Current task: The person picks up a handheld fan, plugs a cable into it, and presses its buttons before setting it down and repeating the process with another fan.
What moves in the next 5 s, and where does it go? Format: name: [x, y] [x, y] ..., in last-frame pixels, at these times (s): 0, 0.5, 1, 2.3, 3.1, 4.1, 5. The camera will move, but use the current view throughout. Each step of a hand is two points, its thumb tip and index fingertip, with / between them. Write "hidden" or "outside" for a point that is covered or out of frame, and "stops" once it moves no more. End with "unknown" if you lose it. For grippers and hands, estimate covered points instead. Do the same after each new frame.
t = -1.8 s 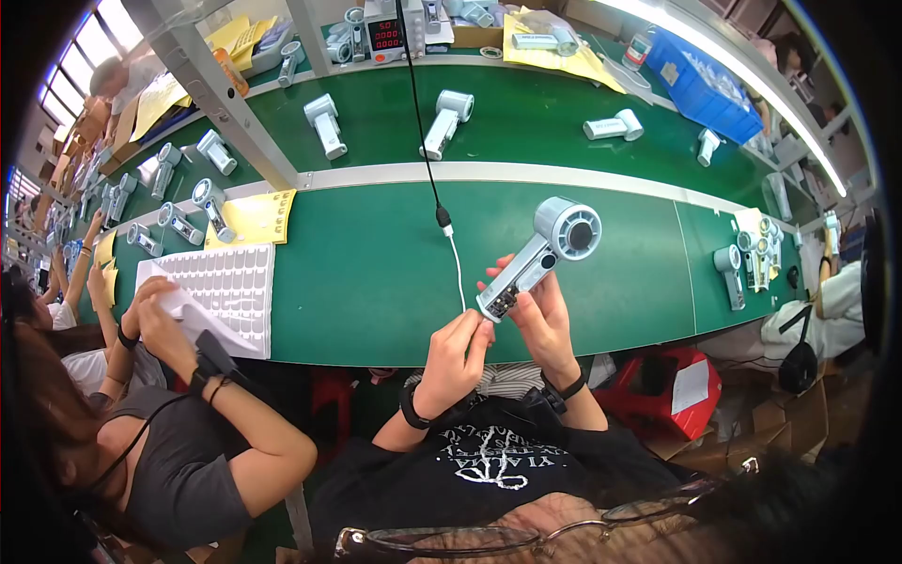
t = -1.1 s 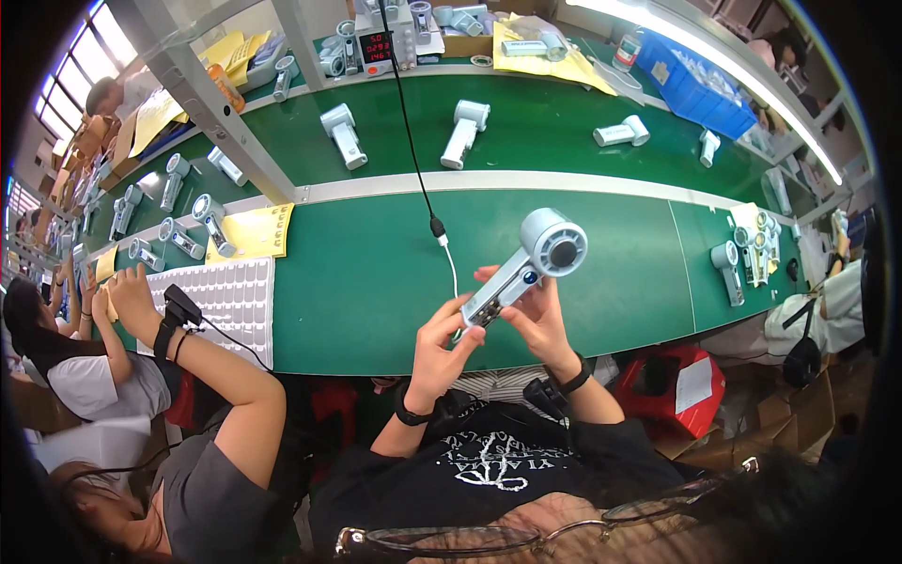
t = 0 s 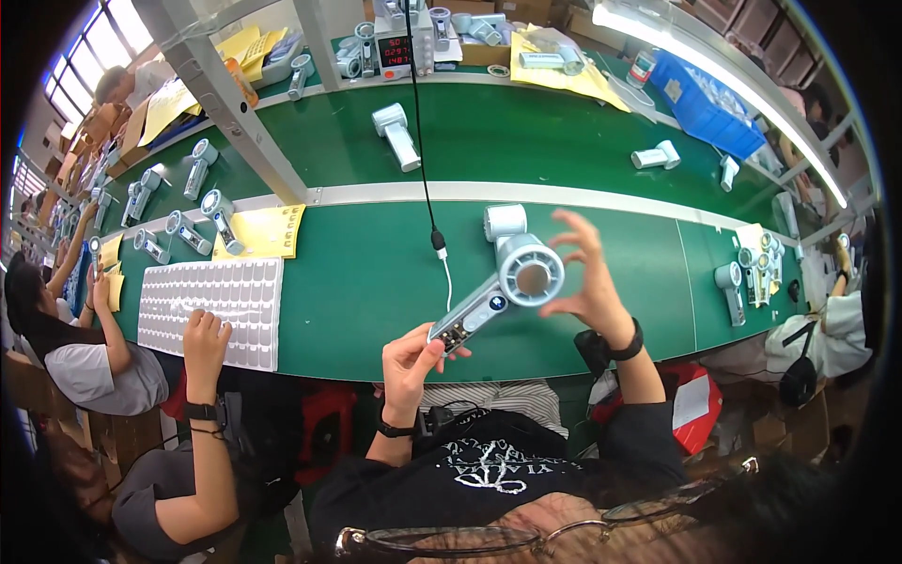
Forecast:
white charging cable with black lead: [447, 279] [444, 292] [419, 275] [419, 284] [473, 286] [465, 276] [441, 297]
light blue handheld fan: [500, 292] [755, 376] [767, 383] [715, 181] stops
light blue handheld fan: [396, 135] [396, 135] [396, 135] [540, 128] [574, 285] [562, 284] [566, 370]
left hand: [438, 339]/[456, 342] [391, 334]/[405, 356] [428, 322]/[428, 334] [454, 334]/[454, 341] [524, 334]/[520, 342] [487, 338]/[486, 339] [422, 357]/[436, 334]
right hand: [522, 305]/[535, 250] [634, 379]/[705, 334] [779, 393]/[804, 312] [525, 173]/[533, 147] [564, 287]/[542, 251] [531, 327]/[558, 257] [574, 400]/[634, 351]

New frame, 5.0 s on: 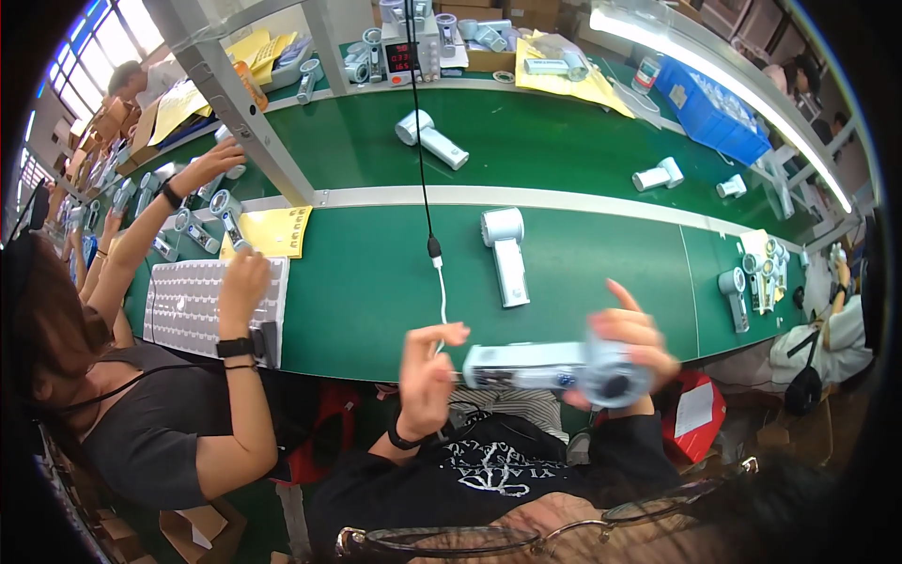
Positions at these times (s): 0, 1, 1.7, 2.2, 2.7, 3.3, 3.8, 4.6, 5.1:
white charging cable with black lead: [443, 296] [415, 279] [411, 278] [457, 289] [478, 286] [478, 282] [479, 282] [431, 293] [423, 275]
light blue handheld fan: [561, 368] [597, 154] [614, 152] stops
light blue handheld fan: [430, 138] [430, 138] [485, 130] [572, 234] [556, 273] [566, 269] [551, 286] [746, 375] [737, 324]
left hand: [422, 354]/[437, 332] [441, 333]/[444, 339] [434, 326]/[436, 330] [516, 331]/[516, 331] [522, 340]/[520, 338] [509, 338]/[508, 340] [487, 340]/[493, 349] [402, 334]/[419, 346] [443, 323]/[441, 336]
right hand: [570, 399]/[629, 351] [612, 146]/[624, 145] [496, 167]/[507, 150] [562, 274]/[538, 238] [553, 296]/[536, 256] [516, 315]/[535, 265] [546, 325]/[578, 252] [773, 395]/[779, 298] [766, 434]/[806, 313]

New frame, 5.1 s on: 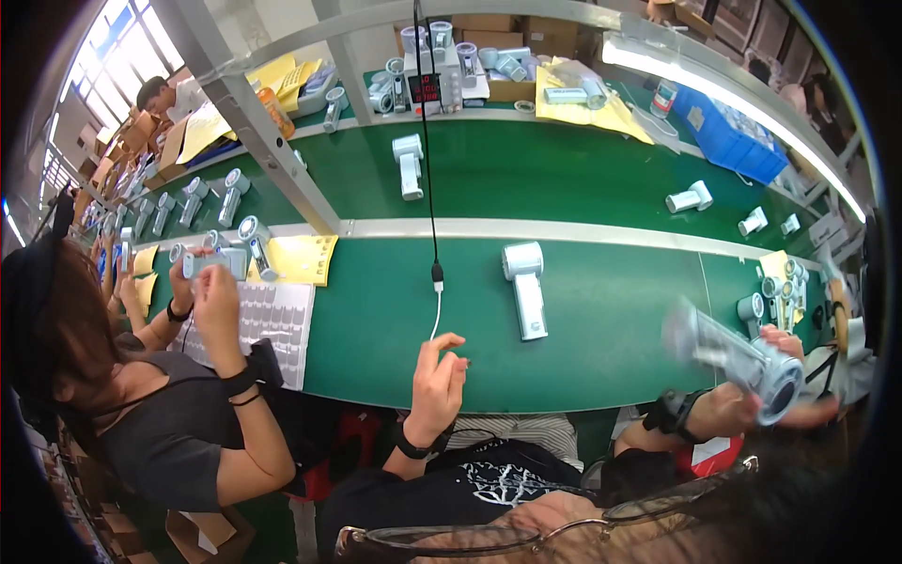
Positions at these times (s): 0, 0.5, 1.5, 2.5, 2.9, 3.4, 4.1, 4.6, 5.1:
white charging cable with black lead: [437, 312] [434, 318] [433, 313] [489, 331] [469, 334] [472, 333] [469, 329] [466, 326] [444, 315]
light blue handheld fan: [740, 360] [598, 193] [658, 199] stops
light blue handheld fan: [409, 165] [409, 165] [464, 132] [578, 322] [565, 323] [573, 320] [566, 355] [603, 372] [785, 390]
left hand: [456, 359]/[454, 370] [468, 361]/[462, 369] [440, 360]/[436, 376] [528, 390]/[526, 395] [524, 385]/[522, 387] [519, 381]/[516, 385] [501, 392]/[503, 396] [443, 380]/[458, 395] [459, 368]/[458, 379]
right hand: [771, 464]/[815, 339] [616, 192]/[653, 170] [486, 172]/[494, 148] [576, 349]/[560, 304] [549, 349]/[546, 310] [529, 358]/[555, 306] [577, 386]/[616, 293] [596, 390]/[653, 324] [809, 435]/[836, 347]

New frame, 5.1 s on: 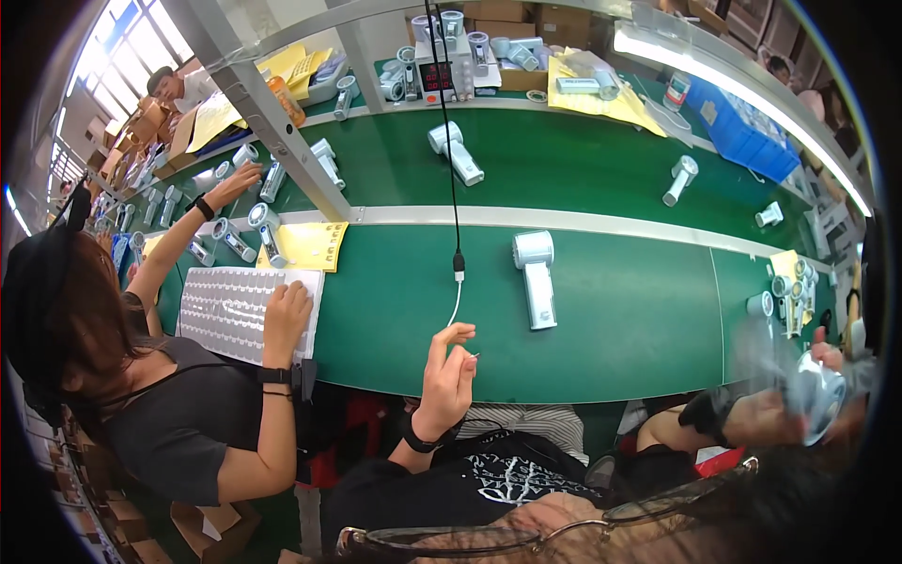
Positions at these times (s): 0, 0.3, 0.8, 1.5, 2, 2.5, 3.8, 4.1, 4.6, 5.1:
white charging cable with black lead: [457, 300] [459, 300] [455, 297] [458, 292] [488, 300] [473, 318] [475, 309] stops
light blue handheld fan: [796, 388] [768, 320] [734, 196] stops
light blue handheld fan: [455, 151] [455, 151] [455, 151] [555, 203] [560, 313] [571, 315] [563, 304] [563, 307] [568, 310] [566, 314]
left hand: [469, 354]/[469, 365] [478, 353]/[475, 365] [460, 347]/[460, 361] [522, 345]/[490, 331] [541, 357]/[510, 338] [521, 359]/[517, 361] [511, 362]/[514, 365] [510, 361]/[516, 355] [510, 366]/[517, 361] [512, 371]/[513, 365]
right hand: [815, 440]/[845, 351] [791, 294]/[776, 240] [539, 151]/[560, 124] [567, 204]/[543, 201] [576, 304]/[546, 294] [588, 305]/[560, 291] [548, 336]/[547, 299] [543, 336]/[546, 300] [535, 348]/[554, 299] [544, 351]/[554, 298]

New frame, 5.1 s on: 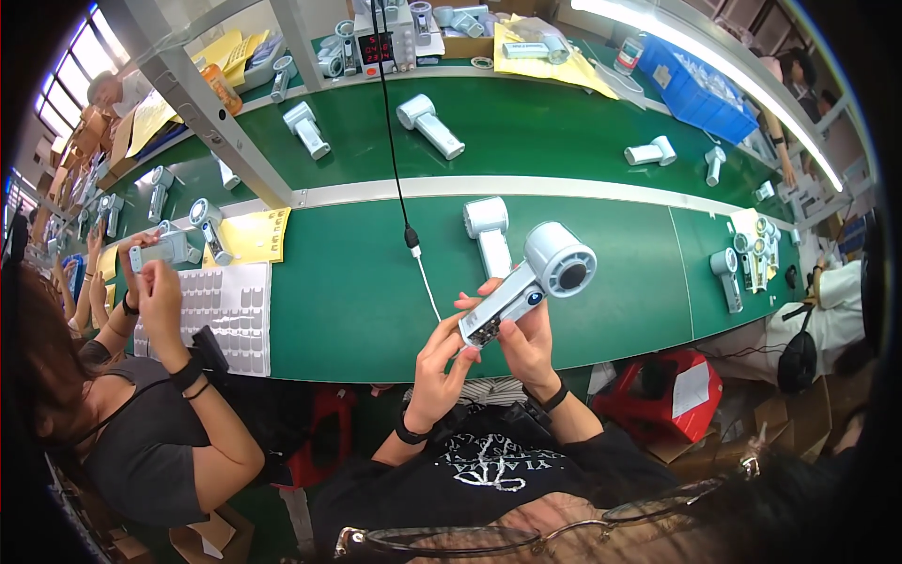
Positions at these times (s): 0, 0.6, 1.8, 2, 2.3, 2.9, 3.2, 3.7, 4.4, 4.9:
white charging cable with black lead: [427, 285] [427, 286] [422, 282] [404, 289] [400, 280] [403, 278] [401, 277] [401, 280] [399, 280] [432, 290]
light blue handheld fan: [528, 282] [529, 317] [534, 339] [765, 355] [759, 319] [599, 121] [622, 119] stops
light blue handheld fan: [430, 125] [430, 125] [430, 125] [430, 125] [430, 125] [430, 125] [430, 125] [520, 193] [534, 204] [534, 204]
light blue handheld fan: [306, 128] [306, 128] [306, 128] [306, 128] [306, 128] [306, 128] [306, 128] [306, 128] [439, 103] [578, 207]
left hand: [476, 346]/[477, 339] [465, 351]/[463, 355] [444, 346]/[449, 366] [381, 341]/[397, 360] [403, 326]/[411, 345] [418, 327]/[420, 347] [411, 323]/[415, 344] [415, 330]/[415, 335] [406, 328]/[411, 342] [491, 324]/[496, 331]
right hand: [508, 323]/[512, 266] [533, 334]/[558, 248] [542, 361]/[578, 305] [766, 354]/[756, 294] [762, 324]/[814, 308] [612, 126]/[634, 140] [561, 131]/[584, 107] [540, 236]/[558, 210] [469, 133]/[472, 109] [545, 275]/[531, 210]

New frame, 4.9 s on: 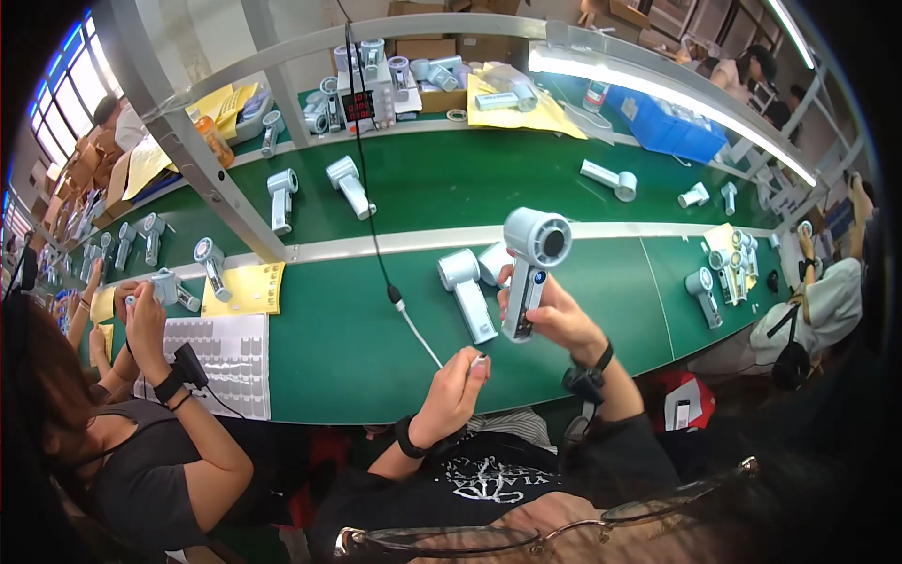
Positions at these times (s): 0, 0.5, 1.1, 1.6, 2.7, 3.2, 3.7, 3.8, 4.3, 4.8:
white charging cable with black lead: [420, 336] [449, 322] [445, 319] [443, 311] [413, 316] [404, 318] [406, 315] [402, 317] [402, 318] [400, 332]
light blue handheld fan: [531, 268] [525, 295] [522, 286] [511, 297] [531, 346] [700, 351] [552, 160] stops
light blue handheld fan: [350, 186] [350, 186] [350, 186] [350, 186] [350, 186] [350, 186] [350, 186] [350, 186] [468, 145] [406, 155]
left hand: [476, 364]/[481, 371] [497, 367]/[497, 369] [480, 360]/[478, 369] [470, 364]/[471, 368] [401, 366]/[425, 369] [404, 347]/[407, 370] [413, 354]/[413, 375] [408, 356]/[410, 376] [411, 358]/[413, 375] [380, 370]/[388, 387]
right hand: [521, 317]/[508, 258] [533, 321]/[506, 271] [485, 337]/[504, 271] [479, 356]/[500, 283] [553, 355]/[590, 280] [741, 345]/[768, 280] [573, 174]/[592, 178] [560, 166]/[589, 161] [481, 188]/[494, 175] [436, 194]/[452, 170]

